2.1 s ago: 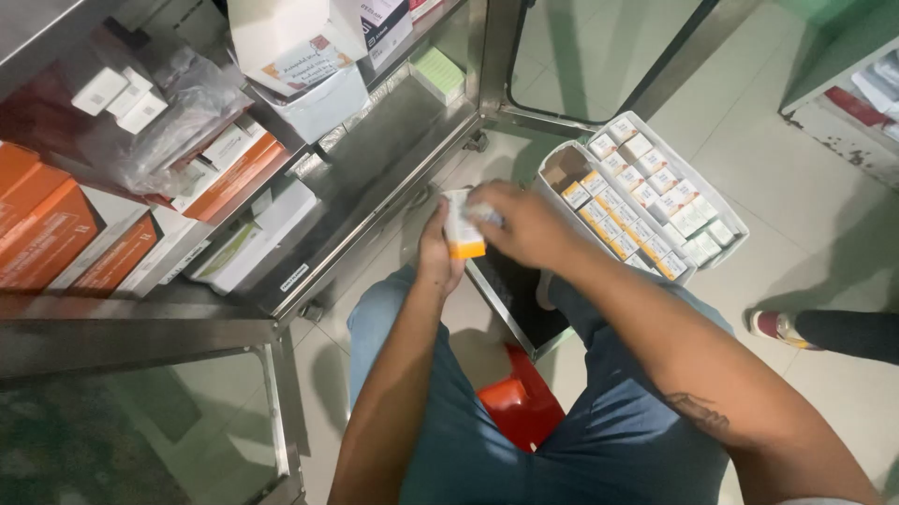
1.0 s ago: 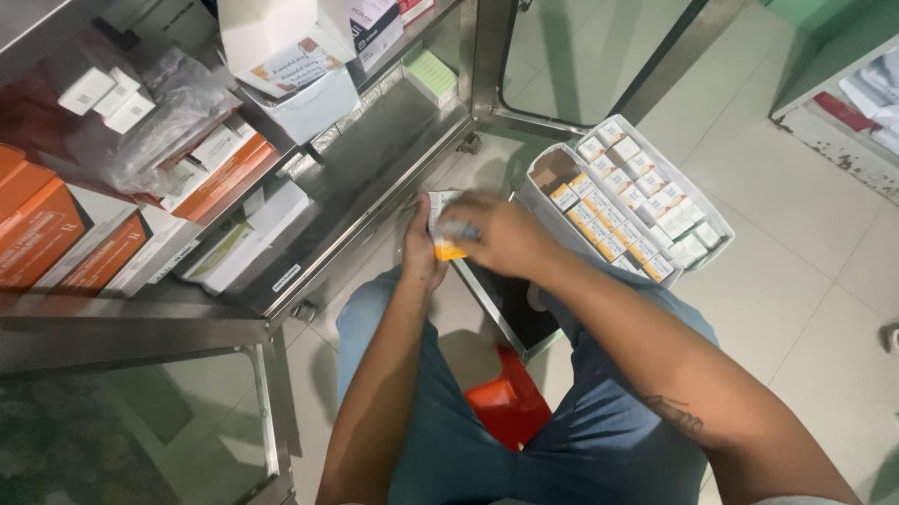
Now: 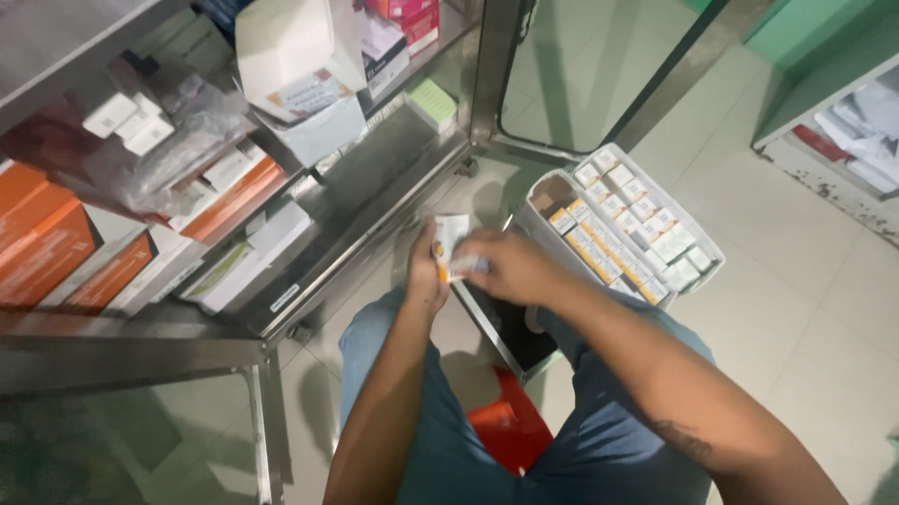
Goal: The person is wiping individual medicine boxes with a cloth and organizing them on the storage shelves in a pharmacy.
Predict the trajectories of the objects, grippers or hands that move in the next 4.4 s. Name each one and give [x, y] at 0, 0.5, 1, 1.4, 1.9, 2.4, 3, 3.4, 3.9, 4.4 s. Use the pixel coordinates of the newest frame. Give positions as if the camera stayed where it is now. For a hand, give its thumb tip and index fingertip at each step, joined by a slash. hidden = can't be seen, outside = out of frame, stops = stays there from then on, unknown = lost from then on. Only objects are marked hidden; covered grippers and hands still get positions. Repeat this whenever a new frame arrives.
white and orange medicine box: [449, 247] [459, 247] [472, 249] [468, 245] [459, 243] [461, 238] stops
small patterned cloth: [471, 264] [480, 236] [496, 235] [495, 230] [477, 248] [479, 254] [491, 230] [488, 241] [485, 249] [495, 231]
left hand: [436, 222]/[452, 221] [453, 218]/[460, 217] [455, 220]/[469, 221] [460, 219]/[470, 220] [452, 213]/[459, 212] [447, 209]/[464, 205] [458, 218]/[471, 220] [458, 218]/[471, 222] [449, 210]/[467, 214] [459, 213]/[473, 219]
right hand: [460, 276]/[455, 256] [469, 246]/[465, 224] [481, 247]/[478, 226] [484, 240]/[477, 220] [469, 263]/[461, 239] [470, 265]/[462, 242] [485, 239]/[479, 221] [479, 255]/[475, 232] [480, 263]/[470, 241] [479, 244]/[475, 225]

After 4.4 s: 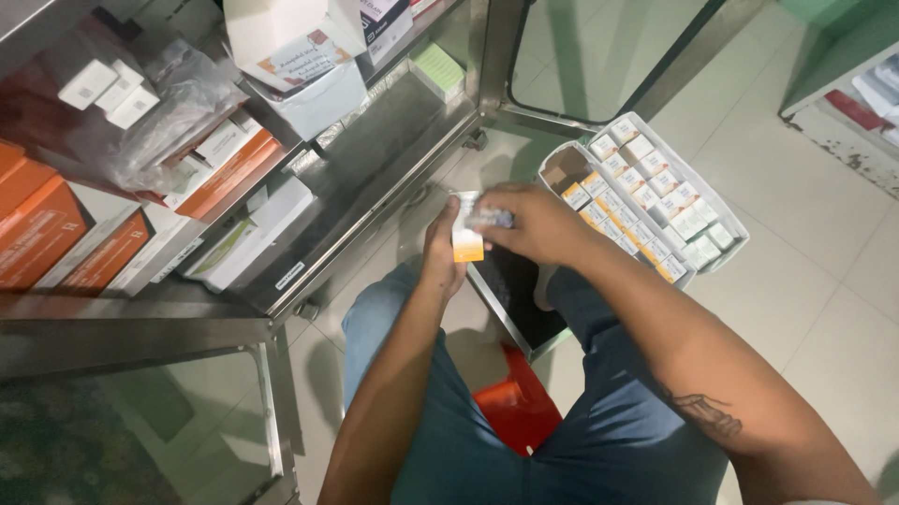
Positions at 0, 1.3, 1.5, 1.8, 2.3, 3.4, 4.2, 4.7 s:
small patterned cloth: [492, 219] [487, 225] [487, 229] [491, 224] [491, 221] [477, 243] [482, 224] [482, 213]
right hand: [476, 232]/[472, 213] [476, 241]/[472, 219] [479, 251]/[473, 230] [475, 237]/[470, 214] [476, 235]/[473, 208] [469, 262]/[460, 240] [473, 240]/[468, 216] [474, 230]/[470, 207]

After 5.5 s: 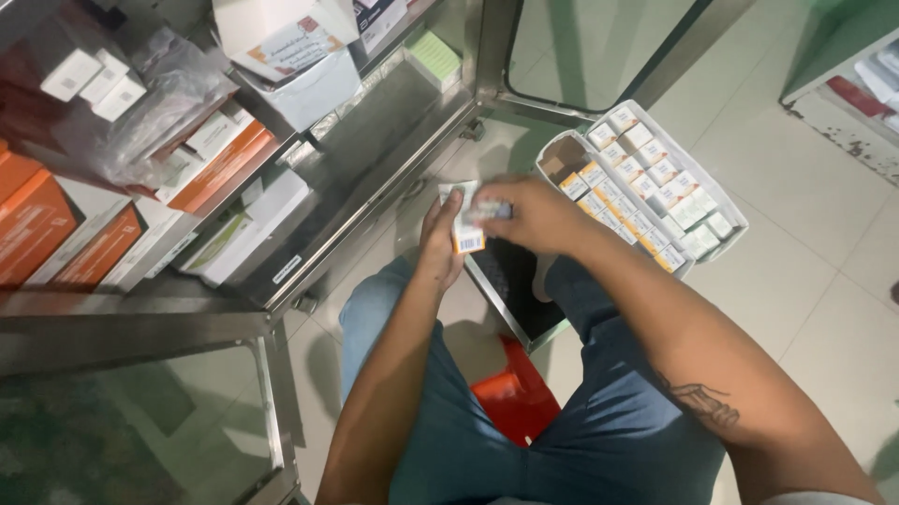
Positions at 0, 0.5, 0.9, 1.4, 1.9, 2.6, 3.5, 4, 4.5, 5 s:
white and orange medicine box: [465, 219] [476, 200] [475, 205] [476, 208] [469, 205] [454, 207] [459, 223] [461, 216] [458, 222] [462, 233]
small patterned cloth: [490, 212] [505, 176] [502, 184] [503, 187] [507, 177] [474, 225] [475, 226] [471, 241] [482, 216] [480, 217]
left hand: [459, 193]/[467, 186] [504, 219]/[477, 174] [502, 218]/[474, 175] [504, 220]/[476, 176] [466, 205]/[459, 183] [438, 189]/[456, 182] [443, 191]/[460, 196] [457, 197]/[464, 191] [447, 194]/[461, 193] [448, 204]/[465, 201]
right hand: [481, 226]/[472, 200] [494, 193]/[491, 177] [494, 197]/[493, 185] [494, 201]/[494, 191] [503, 189]/[498, 170] [469, 242]/[460, 217] [464, 240]/[456, 217] [470, 258]/[456, 233] [472, 227]/[464, 204] [473, 231]/[465, 207]

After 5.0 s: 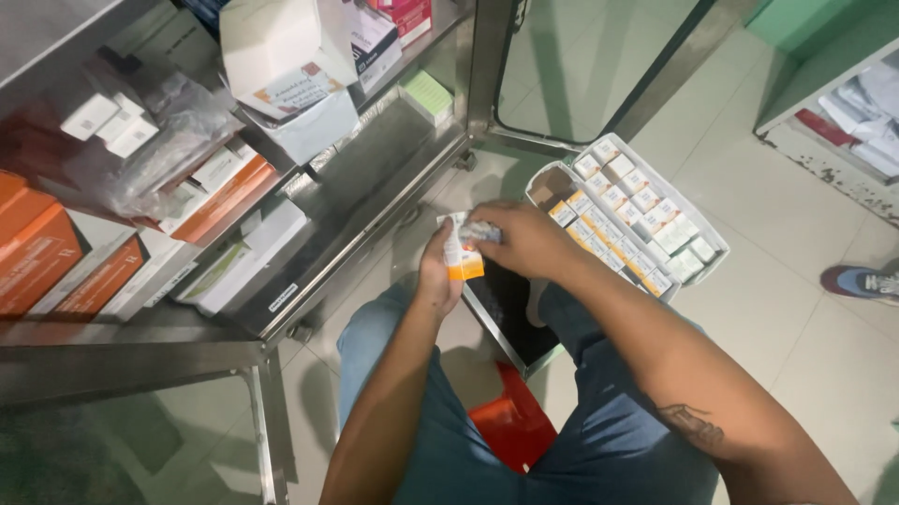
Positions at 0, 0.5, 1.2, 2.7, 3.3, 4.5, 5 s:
white and orange medicine box: [462, 248] [458, 242] [462, 238] [471, 234] [474, 239] [468, 231] [470, 230]
small patterned cloth: [480, 233] [476, 257] [480, 245] [489, 241] [491, 228] [498, 224] [493, 241]
right hand: [474, 246]/[466, 223] [473, 272]/[460, 251] [475, 260]/[463, 238] [476, 253]/[466, 229] [481, 239]/[473, 219] [489, 239]/[479, 214] [486, 256]/[473, 235]

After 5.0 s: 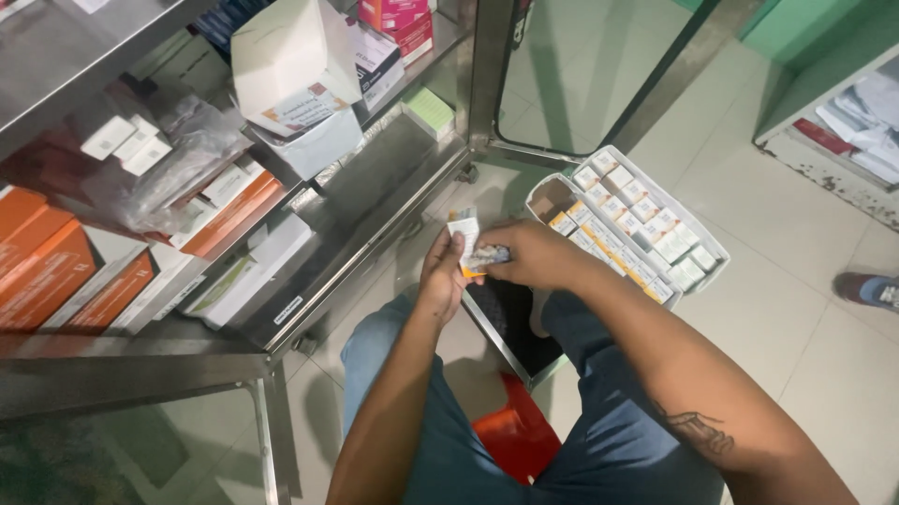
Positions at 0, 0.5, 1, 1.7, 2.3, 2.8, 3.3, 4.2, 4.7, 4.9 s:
white and orange medicine box: [466, 245] [465, 248] [473, 250] [465, 248] [469, 247] [469, 247] [478, 245] stops
small patterned cloth: [489, 255] [491, 243] [498, 229] [490, 243] [490, 273] [494, 247] [494, 275] [514, 257] [516, 258] [507, 273]
left hand: [459, 234]/[466, 222] [447, 232]/[460, 228] [457, 235]/[468, 226] [468, 236]/[464, 224] [469, 234]/[473, 229] [474, 234]/[469, 223] [480, 235]/[478, 210] [496, 252]/[498, 228] stops
right hand: [483, 271]/[469, 250] [484, 256]/[475, 232] [484, 243]/[480, 219] [482, 258]/[471, 236] [493, 292]/[478, 276] [489, 262]/[476, 243] [498, 291]/[485, 279] [510, 273]/[525, 277] [513, 275]/[532, 278] [501, 287]/[516, 284]

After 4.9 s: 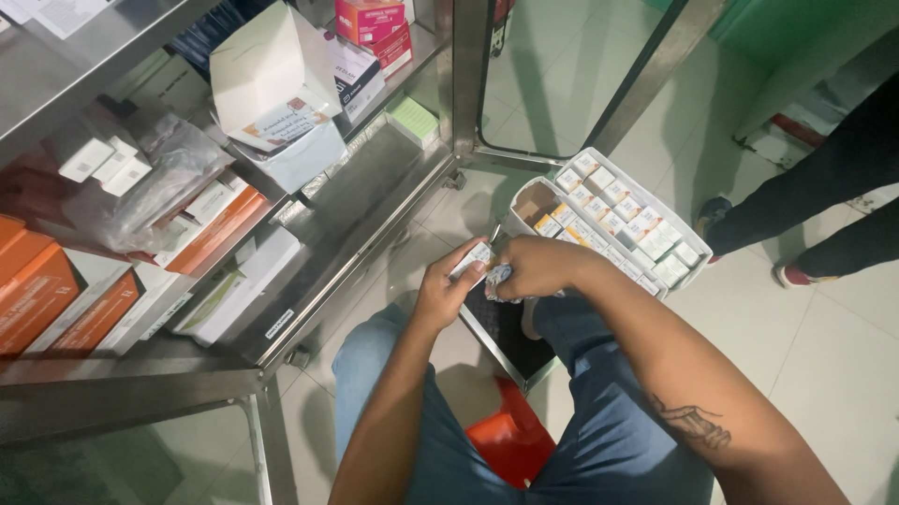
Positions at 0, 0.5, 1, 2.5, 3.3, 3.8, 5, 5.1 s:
white and orange medicine box: [472, 261] [473, 262] [468, 261] [463, 259] [455, 254] [463, 261] stops
small patterned cloth: [499, 281] [499, 281] [505, 246] [477, 247] stops
left hand: [483, 261]/[485, 239] [484, 264]/[486, 240] [476, 256]/[478, 238] [442, 245]/[456, 244] [454, 242]/[454, 238] [449, 244]/[463, 239] [444, 252]/[460, 248] [444, 249]/[461, 249]
right hand: [494, 295]/[509, 290] [499, 300]/[504, 295] [498, 265]/[504, 262] [469, 263]/[459, 239] [473, 262]/[461, 244] [473, 254]/[465, 234] [473, 257]/[469, 239] [477, 256]/[471, 239]

